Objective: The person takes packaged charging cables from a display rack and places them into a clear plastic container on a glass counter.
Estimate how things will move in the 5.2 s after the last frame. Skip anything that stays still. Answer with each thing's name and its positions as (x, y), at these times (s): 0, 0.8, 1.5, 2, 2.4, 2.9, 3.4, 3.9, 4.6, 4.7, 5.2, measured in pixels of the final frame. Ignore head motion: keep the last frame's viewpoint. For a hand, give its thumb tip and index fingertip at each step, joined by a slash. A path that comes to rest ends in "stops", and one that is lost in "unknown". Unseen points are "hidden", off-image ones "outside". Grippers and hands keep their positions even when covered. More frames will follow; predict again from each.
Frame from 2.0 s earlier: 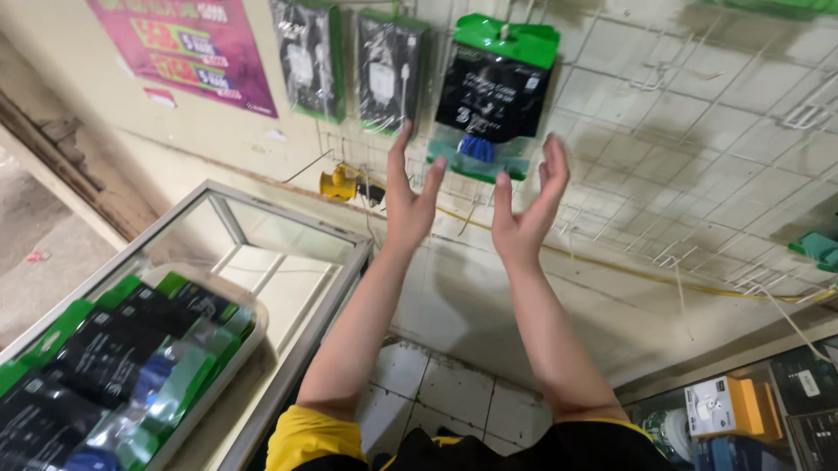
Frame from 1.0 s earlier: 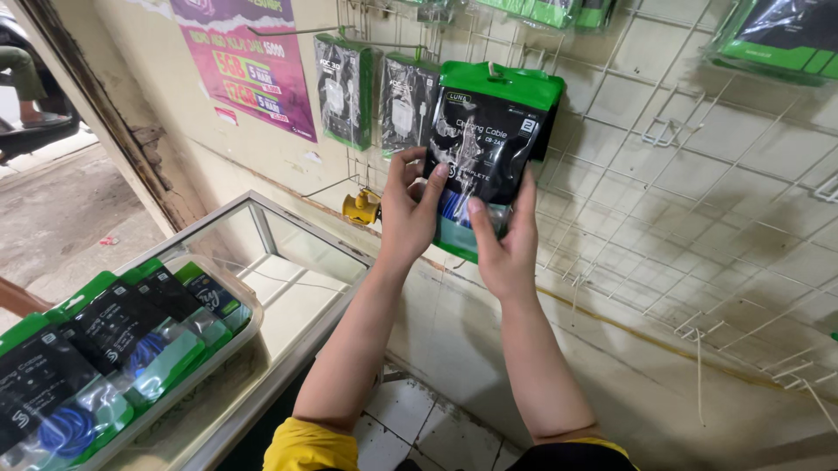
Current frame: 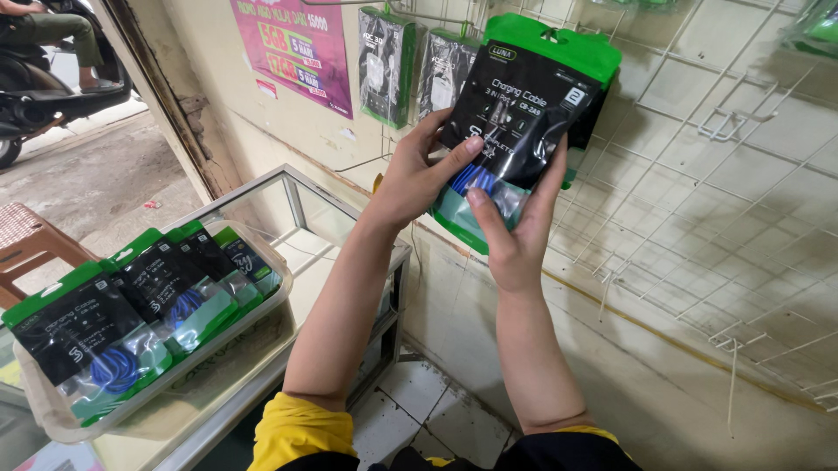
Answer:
bunch of green-black packs with blue cables: (517, 131) (530, 148) (373, 186) (205, 224) (250, 228) (238, 239) (237, 246) (255, 252) stops
left hand: (476, 144)/(469, 113) (475, 151)/(461, 108) (322, 208)/(312, 188) (165, 263)/(129, 239) (224, 290)/(200, 263) (225, 291)/(203, 268) (194, 288)/(175, 267) (169, 308)/(114, 293) (192, 298)/(138, 273) (228, 288)/(188, 257) (485, 199)/(474, 154)
right hand: (475, 191)/(551, 122) (525, 192)/(508, 132) (374, 218)/(393, 174) (213, 264)/(217, 204) (250, 254)/(255, 193) (246, 270)/(233, 219) (230, 279)/(221, 238) (223, 268)/(243, 230) (255, 262)/(275, 228) (281, 258)/(300, 225) (540, 194)/(584, 168)

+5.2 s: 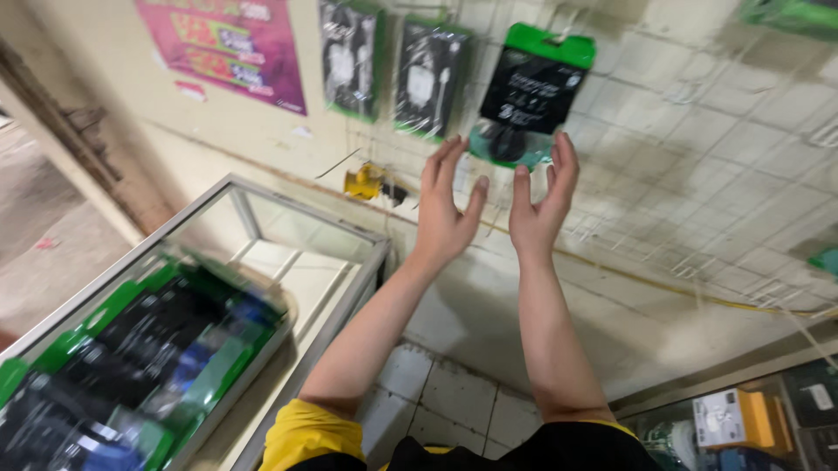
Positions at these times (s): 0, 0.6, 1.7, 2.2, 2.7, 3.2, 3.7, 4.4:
bunch of green-black packs with black cables: (530, 97) (533, 96) (546, 108) (479, 129) (254, 242) (177, 277) (206, 284) (219, 293)
left hand: (481, 183)/(463, 142) (499, 124)/(479, 108) (486, 117)/(473, 95) (424, 159)/(399, 126) (192, 294)/(162, 272) (188, 304)/(162, 288) (164, 318)/(136, 309) (255, 293)/(207, 269)
right hand: (523, 170)/(560, 139) (529, 144)/(565, 114) (551, 159)/(584, 100) (463, 189)/(520, 112) (265, 279)/(276, 200) (206, 314)/(182, 231) (191, 327)/(177, 278) (251, 319)/(236, 281)

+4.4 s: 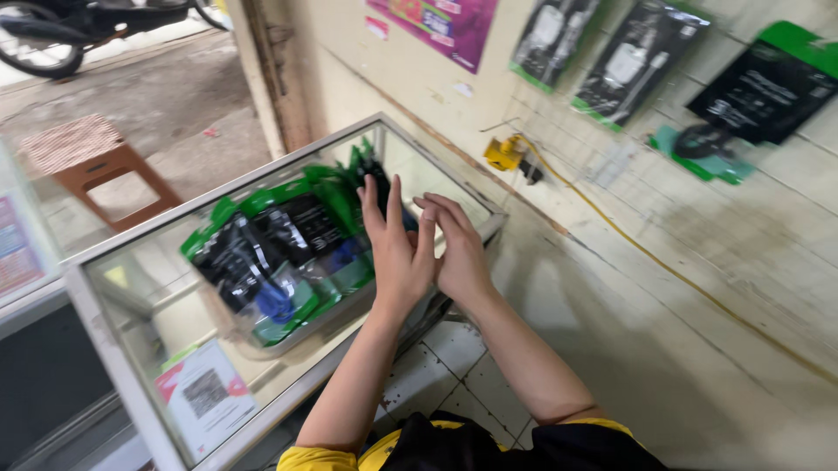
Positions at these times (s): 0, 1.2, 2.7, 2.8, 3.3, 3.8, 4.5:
bunch of green-black packs with black cables: (746, 107) (795, 112) outside outside (775, 134) (484, 170) (335, 195)
left hand: (430, 215)/(397, 180) (726, 137)/(700, 114) (735, 141)/(711, 110) (734, 146)/(719, 113) (666, 156)/(651, 120) (448, 214)/(424, 181) (308, 227)/(288, 207)
right hand: (414, 238)/(416, 199) (752, 155)/(810, 128) (821, 154)/outside (832, 146)/outside (737, 196)/(783, 132) (473, 228)/(496, 173) (359, 232)/(373, 176)

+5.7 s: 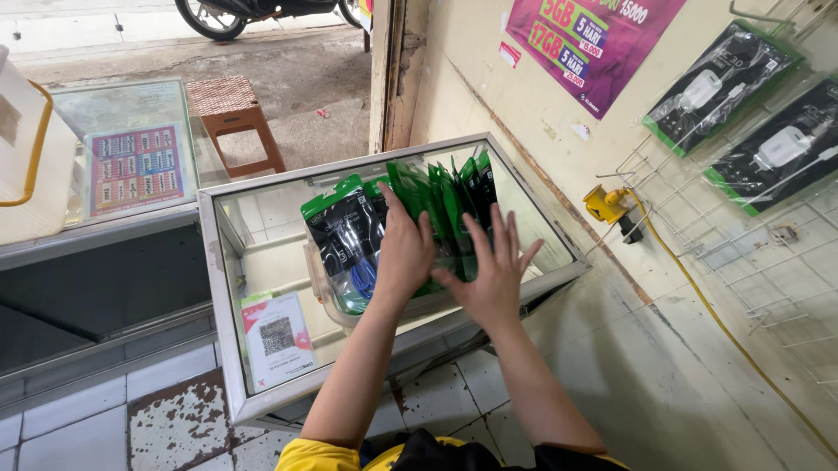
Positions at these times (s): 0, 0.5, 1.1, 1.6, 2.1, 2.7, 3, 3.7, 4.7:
left hand: (426, 212)/(373, 180) (441, 215)/(407, 180) (466, 221)/(429, 173) (683, 340)/(693, 297) outside outside outside outside unknown
right hand: (430, 278)/(464, 221) (456, 250)/(469, 208) (467, 251)/(503, 201) (701, 366)/(771, 336) outside outside outside outside unknown

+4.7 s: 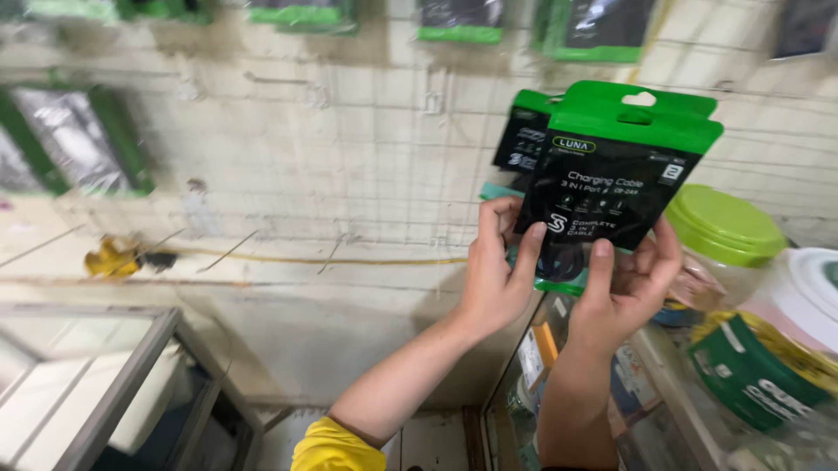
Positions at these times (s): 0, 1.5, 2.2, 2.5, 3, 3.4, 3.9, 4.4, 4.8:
bunch of green-black charging cable packs: (605, 186) outside outside outside outside stops
left hand: (538, 227)/(520, 204) outside outside outside outside (128, 391)/(101, 367) (455, 257)/(447, 220) (508, 182)/(477, 156) (504, 166)/(483, 164)
right hand: (600, 241)/(658, 217) outside outside outside outside (157, 367)/(155, 327) (508, 240)/(521, 218) (522, 184)/(554, 168) (534, 181)/(544, 169)

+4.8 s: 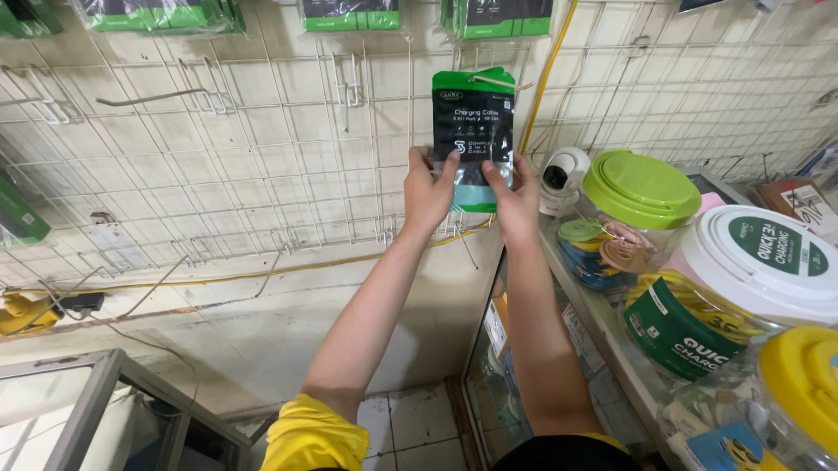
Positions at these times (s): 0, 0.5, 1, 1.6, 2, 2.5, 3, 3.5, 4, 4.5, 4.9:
bunch of green-black charging cable packs: (473, 141) (511, 151) (530, 164) (520, 163) (535, 168) (288, 281) outside outside outside outside outside
left hand: (456, 153)/(434, 153) (494, 156)/(475, 135) (509, 174)/(486, 145) (499, 165)/(484, 149) (520, 125)/(510, 116) (264, 304)/(150, 297) outside outside outside outside outside
right hand: (486, 166)/(494, 153) (532, 181)/(539, 163) (548, 199)/(565, 175) (510, 214)/(552, 171) (522, 221)/(564, 180) (322, 325)/(336, 268) outside outside outside outside outside

